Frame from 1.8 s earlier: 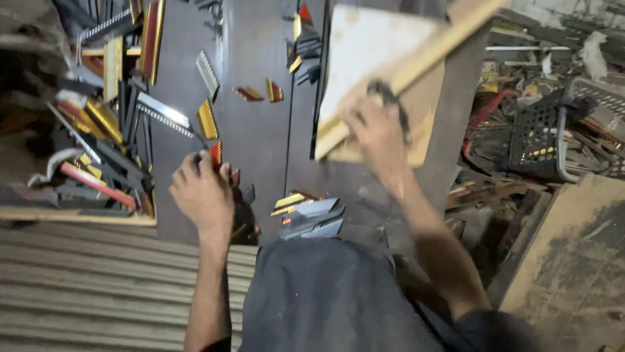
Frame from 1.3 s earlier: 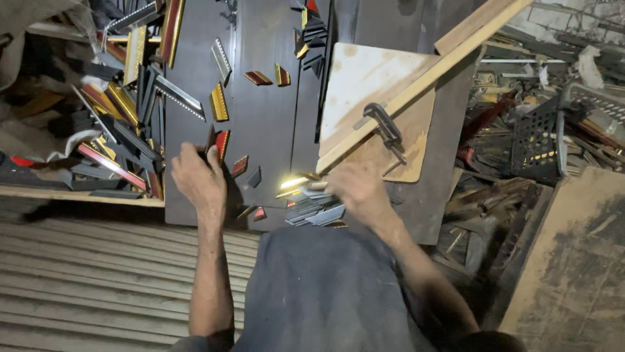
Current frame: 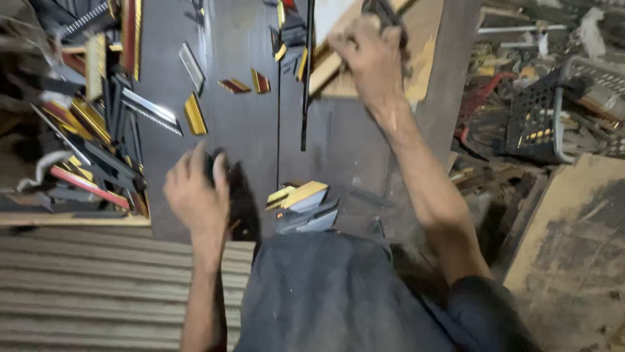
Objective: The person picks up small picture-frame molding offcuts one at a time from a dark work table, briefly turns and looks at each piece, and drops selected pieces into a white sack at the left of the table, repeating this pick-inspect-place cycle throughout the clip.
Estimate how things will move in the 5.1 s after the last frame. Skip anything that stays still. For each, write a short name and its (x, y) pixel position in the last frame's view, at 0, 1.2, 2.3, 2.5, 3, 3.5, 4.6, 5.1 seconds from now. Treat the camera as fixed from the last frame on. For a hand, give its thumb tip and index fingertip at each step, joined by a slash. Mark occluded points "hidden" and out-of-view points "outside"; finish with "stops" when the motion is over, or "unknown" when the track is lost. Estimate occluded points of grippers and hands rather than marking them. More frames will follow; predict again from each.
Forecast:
wooden miter jig with clamp: (376, 22) (367, 114) (365, 119) (365, 119) (365, 119) (373, 39) (363, 118) (363, 118)
red and gold molding offcut: (210, 168) (317, 150) (309, 213) (310, 214) (310, 214) (310, 214) hidden hidden
black and silver beaded molding: (151, 110) (151, 110) (212, 142) (297, 171) (320, 154) (320, 83) hidden hidden
left hand: (222, 163)/(204, 150) (310, 162)/(305, 157) (213, 144)/(204, 143) (305, 178)/(294, 157) (305, 165)/(298, 161) (221, 160)/(215, 149) (304, 224)/(304, 177) (298, 205)/(285, 185)
right hand: (348, 68)/(334, 52) (341, 162)/(331, 143) (310, 209)/(314, 189) (318, 178)/(316, 162) (341, 169)/(340, 154) (340, 82)/(327, 66) (328, 234)/(329, 208) (330, 218)/(327, 211)

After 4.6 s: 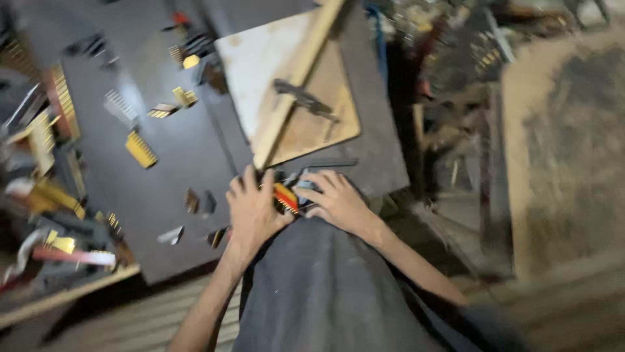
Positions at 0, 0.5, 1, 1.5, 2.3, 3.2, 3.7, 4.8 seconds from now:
bunch of cut molding pieces: (290, 196) (272, 196) (220, 200) (207, 215) hidden (347, 151) (406, 40) hidden
left hand: (288, 216)/(268, 171) (276, 201)/(255, 186) (244, 201)/(221, 187) (233, 207)/(209, 194) unknown
right hand: (312, 215)/(300, 189) (309, 199)/(304, 194) (307, 212)/(300, 193) (305, 215)/(290, 198) (277, 196)/(272, 184) (415, 109)/(427, 96) (444, 119)/(445, 112) (323, 181)/(319, 161)

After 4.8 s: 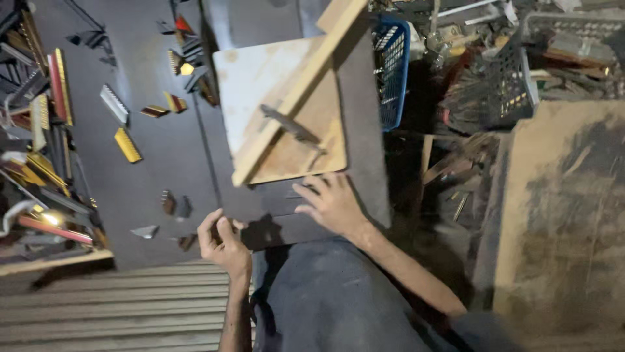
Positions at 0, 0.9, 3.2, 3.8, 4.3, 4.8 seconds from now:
left hand: (222, 219)/(220, 212) (153, 210)/(152, 204) outside outside outside outside
right hand: (303, 209)/(302, 187) (433, 119)/(464, 102) (385, 133)/(388, 133) (385, 149)/(387, 149) (393, 154)/(393, 157) (398, 159)/(401, 164)

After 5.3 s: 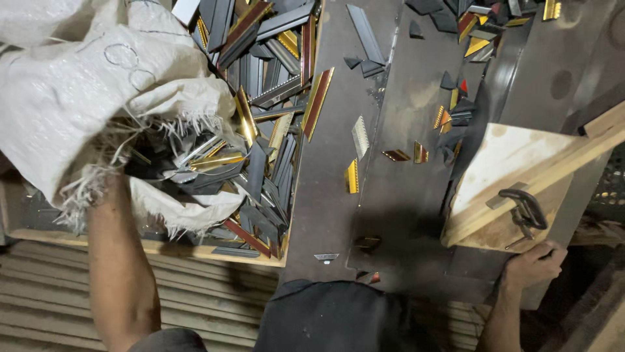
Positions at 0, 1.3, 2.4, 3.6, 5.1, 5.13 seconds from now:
white woven sack: (98, 98) (212, 157) stops
slim dark molding offcut: hidden hidden hidden (343, 205) (383, 116) (379, 126)
left hand: (103, 110)/(93, 104) (294, 171)/(294, 161) (295, 229)/(289, 214) (356, 196)/(352, 195) (376, 114)/(366, 115) (371, 124)/(362, 125)
right hand: (550, 244)/(544, 244) (541, 225)/(539, 223) (504, 220)/(505, 220) (516, 220)/(518, 222) (513, 217)/(513, 220) (512, 217)/(513, 219)

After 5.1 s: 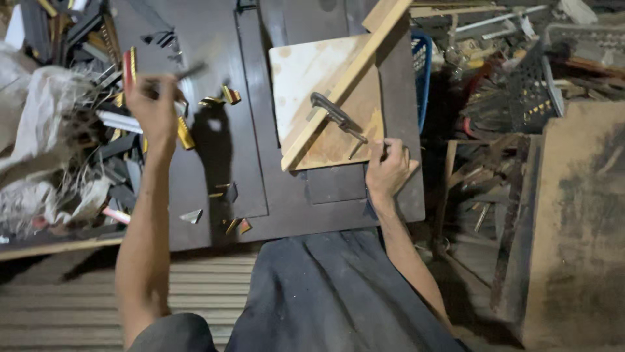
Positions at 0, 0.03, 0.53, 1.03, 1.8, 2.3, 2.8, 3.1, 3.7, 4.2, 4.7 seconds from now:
wooden miter jig with clamp: (328, 103) (328, 103) (328, 103) (328, 103) (328, 103) (328, 103) (326, 104) (333, 123) (329, 122) (320, 46) (328, 110)
slim dark molding offcut: (186, 74) (193, 86) hidden hidden hidden hidden hidden hidden hidden hidden hidden
long yellow-gold molding offcut: (146, 124) (146, 124) (146, 124) (181, 126) hidden hidden (221, 157) (213, 160) (301, 158) (287, 90) (297, 149)
short gold molding with dark back: (185, 134) (185, 134) (185, 134) (185, 134) hidden hidden hidden (207, 141) (208, 147) stops
left hand: (172, 73)/(169, 77) (179, 84)/(176, 88) (131, 145)/(118, 135) (185, 140)/(176, 136) unknown
right hand: (378, 140)/(384, 144) (378, 140)/(384, 144) (383, 137)/(388, 140) (383, 140)/(390, 140) (373, 146)/(383, 139) (365, 147)/(377, 139) (333, 128)/(340, 114) (348, 140)/(355, 135) (323, 169)/(312, 153) (309, 88)/(299, 78) (319, 148)/(303, 132)

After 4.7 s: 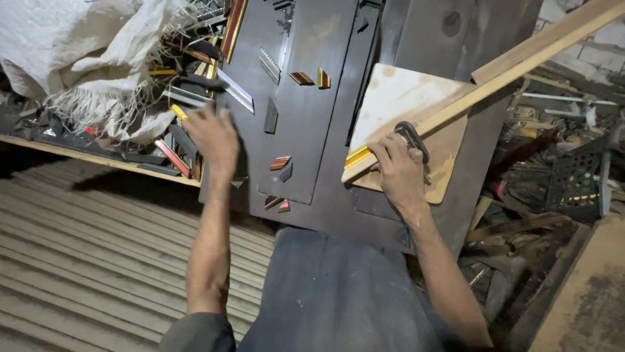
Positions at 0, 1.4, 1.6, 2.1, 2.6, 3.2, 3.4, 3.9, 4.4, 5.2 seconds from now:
long yellow-gold molding offcut: (358, 155) (338, 220) stops
black molding offcut: hidden (365, 152) (179, 34) hidden hidden hidden hidden hidden hidden hidden
black molding offcut: hidden (259, 116) (259, 116) (250, 126) (109, 79) hidden hidden hidden hidden hidden
dark beaded molding offcut: hidden (220, 105) (220, 105) (220, 105) (220, 105) (259, 121) (260, 127) (253, 139) (253, 139) (261, 129)
brown and gold molding offcut: hidden hidden hidden hidden hidden hidden (208, 136) (311, 139) (358, 161) (358, 157)
left hand: (229, 115)/(212, 105) (338, 157)/(334, 153) (247, 116)/(235, 101) (254, 136)/(246, 129) (187, 92)/(155, 75) (253, 130)/(256, 111) (254, 121)/(251, 114) (304, 152)/(302, 144) (339, 173)/(338, 164) (253, 134)/(246, 133)
right hand: (378, 162)/(370, 141) (382, 179)/(379, 168) (377, 177)/(376, 169) (375, 188)/(376, 180) (375, 196)/(377, 188) (375, 196)/(378, 189) (374, 198)/(377, 191) (375, 199)/(378, 193) (378, 186)/(376, 171) (376, 171)/(365, 151)

